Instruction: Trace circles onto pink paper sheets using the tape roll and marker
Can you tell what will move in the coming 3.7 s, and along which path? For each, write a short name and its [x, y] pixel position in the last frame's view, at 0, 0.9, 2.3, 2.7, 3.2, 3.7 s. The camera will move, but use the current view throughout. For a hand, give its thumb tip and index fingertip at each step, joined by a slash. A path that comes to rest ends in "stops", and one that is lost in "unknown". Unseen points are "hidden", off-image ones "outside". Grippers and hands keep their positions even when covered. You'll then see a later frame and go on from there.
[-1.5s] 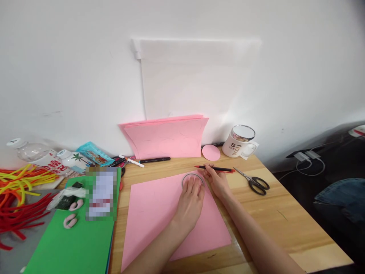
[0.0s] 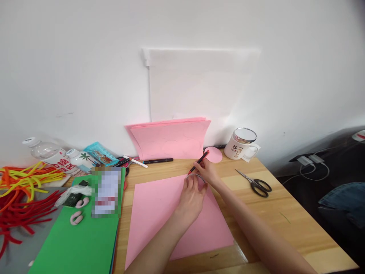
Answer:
red and black marker: [198, 162] [207, 162] [225, 187] [232, 200] [230, 206] [225, 212]
left hand: [199, 193]/[206, 184] [197, 193]/[206, 186] [198, 192]/[202, 193] stops
right hand: [193, 162]/[196, 165] [203, 163]/[208, 164] [215, 184]/[223, 187] [226, 194]/[224, 199] [221, 198]/[222, 205] [216, 204]/[217, 212]

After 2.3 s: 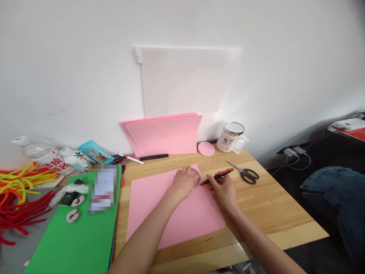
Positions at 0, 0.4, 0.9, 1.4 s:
red and black marker: [217, 177] [223, 187] [222, 193] [217, 198]
right hand: [207, 175]/[215, 177] [217, 182]/[216, 188] [213, 186]/[214, 193] [209, 192]/[210, 200]

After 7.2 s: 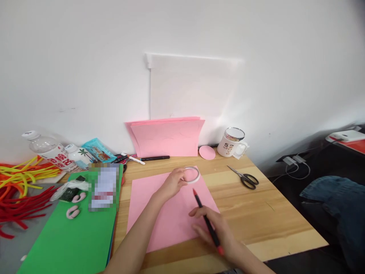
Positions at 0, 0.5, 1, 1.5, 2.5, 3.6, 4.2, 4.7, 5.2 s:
thin tape roll: [190, 175] [163, 169] [157, 198] [159, 207] [161, 209] stops
red and black marker: [207, 221] [185, 227] [194, 217] [179, 210] [181, 210] [170, 180] [165, 179] [164, 177] [181, 180]
pink paper sheets: [171, 208] [175, 202] [185, 192] [188, 195] stops
left hand: [185, 183]/[184, 184] [159, 178]/[160, 180] [149, 210]/[153, 214] [150, 219]/[153, 211] [156, 223]/[144, 197] [166, 222]/[171, 211] [166, 221]/[175, 210] [166, 221]/[174, 210] [166, 219]/[174, 213]
right hand: [196, 223]/[195, 219] [184, 228]/[175, 230] [193, 219]/[185, 219] [173, 219]/[170, 211] [175, 216]/[172, 211] [163, 180]/[164, 188] [157, 180]/[162, 189] [159, 182]/[165, 189] [175, 180]/[178, 191]

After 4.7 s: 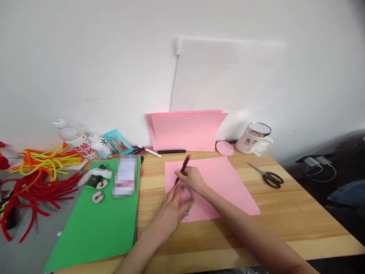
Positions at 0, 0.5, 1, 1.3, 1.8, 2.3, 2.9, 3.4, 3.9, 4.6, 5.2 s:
red and black marker: [182, 169] [201, 172] [206, 177] [205, 180] [218, 213] [217, 239] [211, 241] [202, 246] [192, 244] [214, 179] [157, 190]
left hand: [185, 211]/[193, 201] [186, 209]/[193, 203] [188, 210]/[192, 207] [189, 208]/[192, 211] [190, 206]/[193, 208] [186, 207]/[194, 206] [189, 207]/[194, 207] [188, 207]/[193, 206] [185, 209]/[193, 204] [188, 203]/[194, 205] [181, 212]/[193, 206]
right hand: [177, 173]/[184, 180] [194, 172]/[197, 183] [199, 178]/[200, 179] [198, 180]/[199, 183] [206, 206]/[206, 207] [202, 232]/[198, 229] [202, 230]/[196, 224] [193, 233]/[188, 230] [190, 244]/[179, 231] [204, 182]/[203, 182] [158, 197]/[156, 194]

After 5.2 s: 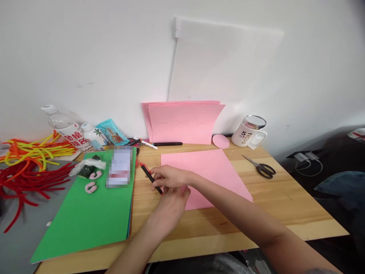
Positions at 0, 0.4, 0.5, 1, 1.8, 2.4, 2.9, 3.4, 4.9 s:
thin tape roll: [179, 190] [179, 189] [179, 189] [179, 189] [178, 187] [170, 189] [169, 188] [197, 184] [193, 184]
red and black marker: [152, 179] [151, 182] [151, 182] [157, 169] [197, 157] [201, 157] [204, 156] [207, 155] hidden
pink paper sheets: [201, 177] [201, 177] [201, 177] [201, 177] [200, 177] [193, 178] stops
left hand: [176, 200]/[188, 195] [174, 200]/[186, 194] [174, 200]/[186, 194] [175, 198]/[189, 190] [177, 193]/[186, 195] [170, 198]/[172, 204] [169, 198]/[169, 203] [194, 198]/[198, 198] [190, 181]/[192, 178]
right hand: [153, 186]/[150, 182] [154, 191]/[152, 187] [154, 192]/[151, 187] [157, 175]/[157, 171] [195, 159]/[196, 157] [198, 157]/[199, 156] [203, 155]/[201, 154] [206, 152]/[204, 153] unknown

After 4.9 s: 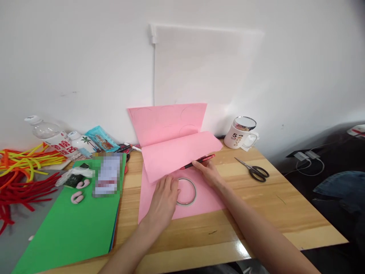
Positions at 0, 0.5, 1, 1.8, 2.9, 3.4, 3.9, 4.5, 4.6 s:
red and black marker: hidden [189, 136] [207, 125] [207, 124] [205, 130] [211, 127] [216, 132] [202, 191] [203, 194]
black marker: [159, 148] [159, 148] [159, 148] [159, 148] [160, 154] [166, 151] stops
left hand: [177, 190]/[181, 186] [163, 178]/[165, 166] [141, 136]/[135, 133] [142, 133]/[139, 131] [152, 155]/[156, 155] [162, 154]/[165, 149] [162, 155]/[163, 153] [160, 161]/[169, 159] [158, 162]/[167, 156]

